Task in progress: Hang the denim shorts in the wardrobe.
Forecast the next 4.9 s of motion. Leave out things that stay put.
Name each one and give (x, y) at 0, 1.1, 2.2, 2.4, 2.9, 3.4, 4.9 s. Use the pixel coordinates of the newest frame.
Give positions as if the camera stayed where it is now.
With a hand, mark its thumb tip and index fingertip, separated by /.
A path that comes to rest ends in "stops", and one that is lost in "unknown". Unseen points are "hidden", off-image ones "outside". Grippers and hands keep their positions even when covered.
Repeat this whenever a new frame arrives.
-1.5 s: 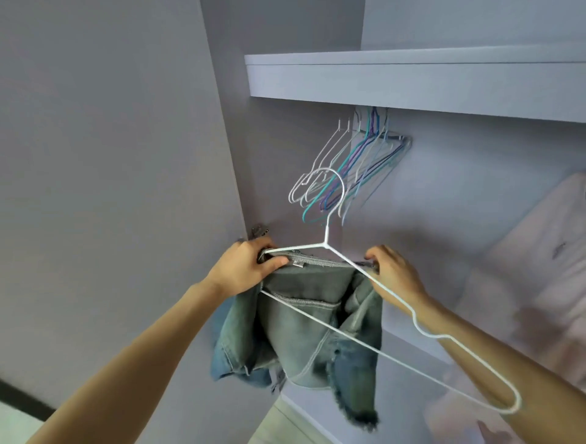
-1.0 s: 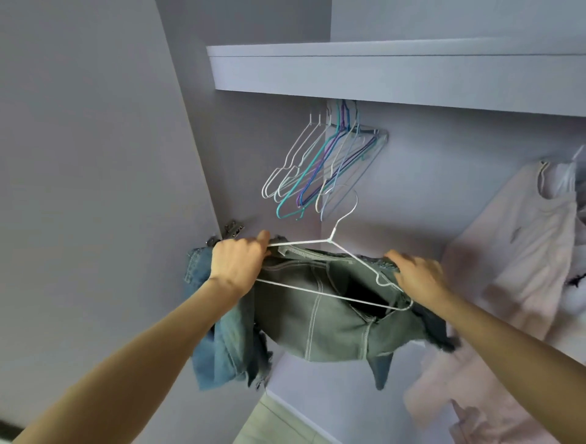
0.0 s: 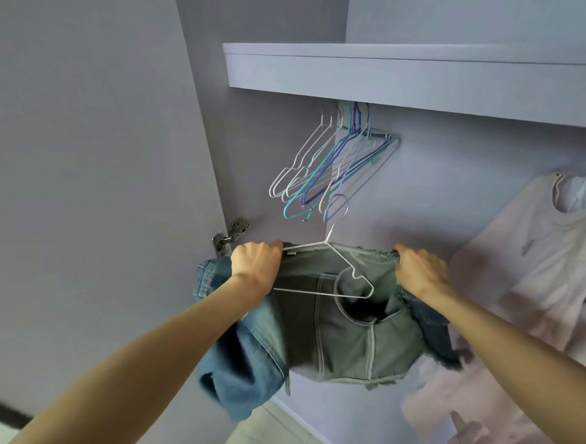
frayed denim garment: (316, 316) (335, 323) (353, 330) (341, 331) (321, 332) (313, 303) (292, 299)
white wire hanger: (320, 265) (337, 254) (336, 279) (329, 287) (332, 269) (323, 244) (302, 238)
left hand: (259, 255)/(270, 242) (240, 269)/(231, 255) (216, 266)/(218, 265) (223, 254)/(226, 247) (260, 289)/(255, 281) (276, 236)/(269, 236) (245, 231)/(239, 236)
right hand: (407, 263)/(399, 252) (333, 234)/(334, 239) (334, 260)/(353, 271) (326, 265)/(346, 277) (328, 248)/(334, 263) (353, 253)/(363, 227) (371, 248)/(374, 227)

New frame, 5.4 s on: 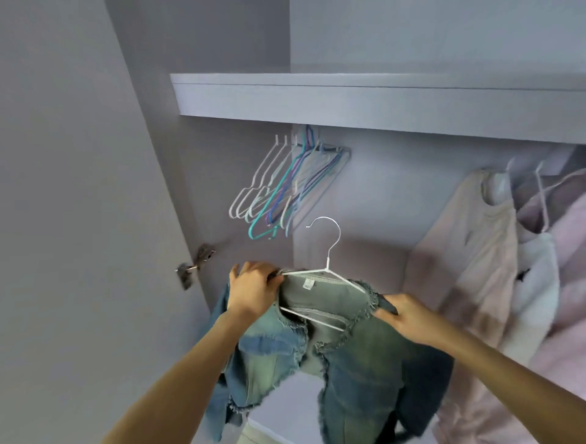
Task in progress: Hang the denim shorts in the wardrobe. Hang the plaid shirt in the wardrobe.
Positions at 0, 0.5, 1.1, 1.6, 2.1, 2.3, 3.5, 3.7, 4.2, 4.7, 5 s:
frayed denim garment: (330, 352) (413, 311) (423, 273) (435, 272) stops
white wire hanger: (322, 293) (422, 220) (463, 182) stops
left hand: (279, 270)/(277, 269) (361, 205)/(372, 170) (401, 166)/(426, 106) (327, 246)/(329, 210) outside unknown
right hand: (370, 310)/(385, 319) (434, 249)/(433, 265) (456, 207)/(449, 212) (381, 254)/(372, 247) outside outside unknown

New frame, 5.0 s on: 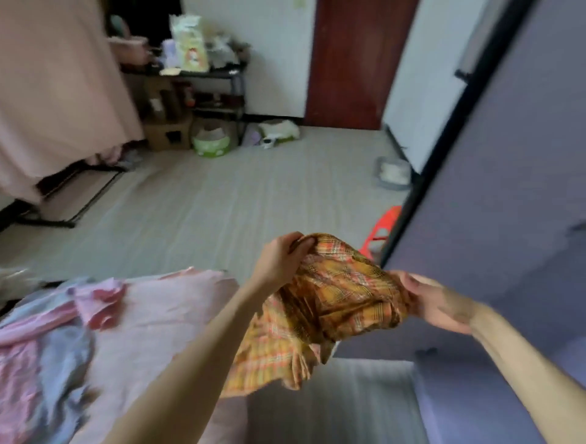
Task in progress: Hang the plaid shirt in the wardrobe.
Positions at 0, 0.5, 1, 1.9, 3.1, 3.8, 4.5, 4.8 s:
orange plaid shirt: (316, 307) outside outside outside outside outside outside outside
left hand: (311, 239)/(303, 255) (506, 237)/(496, 229) (579, 226)/(585, 231) outside outside outside outside outside
right hand: (388, 280)/(370, 281) outside outside outside outside outside outside outside

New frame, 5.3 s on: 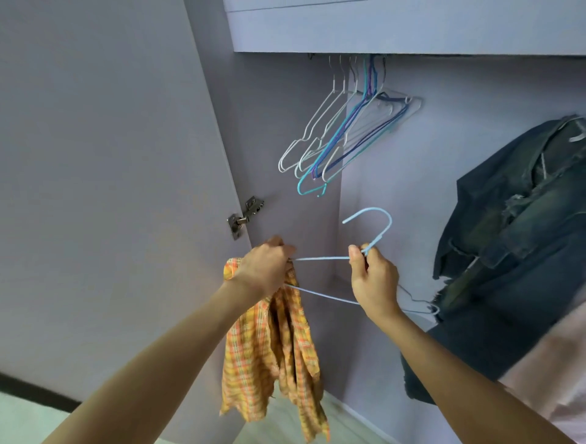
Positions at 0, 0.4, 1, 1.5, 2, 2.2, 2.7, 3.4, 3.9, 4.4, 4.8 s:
orange plaid shirt: (270, 343) (268, 328) (279, 319) (303, 323) (308, 302) (309, 294) (298, 297) (338, 313) (315, 298) (308, 288) (325, 285)
light blue hanger: (353, 279) (346, 241) (313, 171) (329, 238) (325, 232) (324, 238) (323, 228) (316, 255) (332, 215) (312, 208) (336, 199)
left hand: (286, 256)/(293, 252) (282, 225)/(276, 234) (245, 192)/(243, 219) (258, 221)/(248, 233) (248, 220)/(252, 207) (250, 230)/(256, 216) (243, 225)/(251, 220) (236, 225)/(250, 214) (284, 217)/(270, 195) (266, 203)/(258, 200) (274, 209)/(262, 220)
right hand: (354, 246)/(355, 256) (357, 238)/(366, 219) (298, 268)/(296, 270) (394, 244)/(389, 239) (400, 236)/(392, 223) (401, 208)/(397, 195) (350, 222)/(351, 200) (364, 246)/(336, 229) (354, 201)/(348, 190) (381, 209)/(375, 197) (411, 185)/(406, 182)

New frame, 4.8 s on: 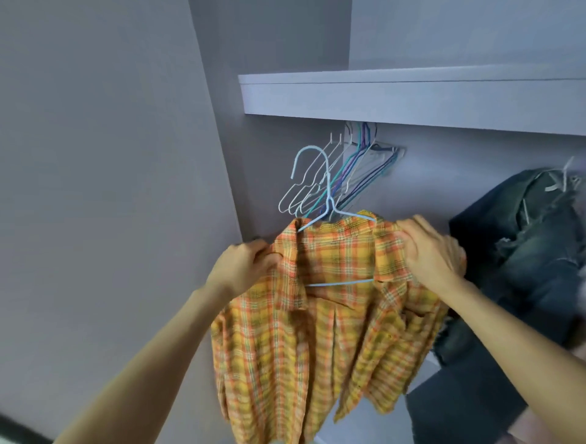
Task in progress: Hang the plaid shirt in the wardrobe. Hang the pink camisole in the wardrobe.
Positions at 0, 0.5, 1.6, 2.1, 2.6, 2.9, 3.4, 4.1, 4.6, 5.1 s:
orange plaid shirt: (325, 325) (345, 323) (419, 310) (427, 293) (450, 315) (481, 278) stops
light blue hanger: (334, 243) (343, 241) (471, 187) (525, 180) stops
left hand: (277, 250)/(265, 260) (266, 247)/(262, 261) (385, 205)/(396, 161) (425, 173)/(450, 107) (397, 214)/(409, 163) (298, 309)/(292, 274) outside unknown
right hand: (403, 229)/(398, 226) (410, 236)/(410, 229) (480, 250)/(468, 256) (489, 227)/(495, 226) (469, 252)/(479, 223) (359, 319)/(347, 309) outside unknown

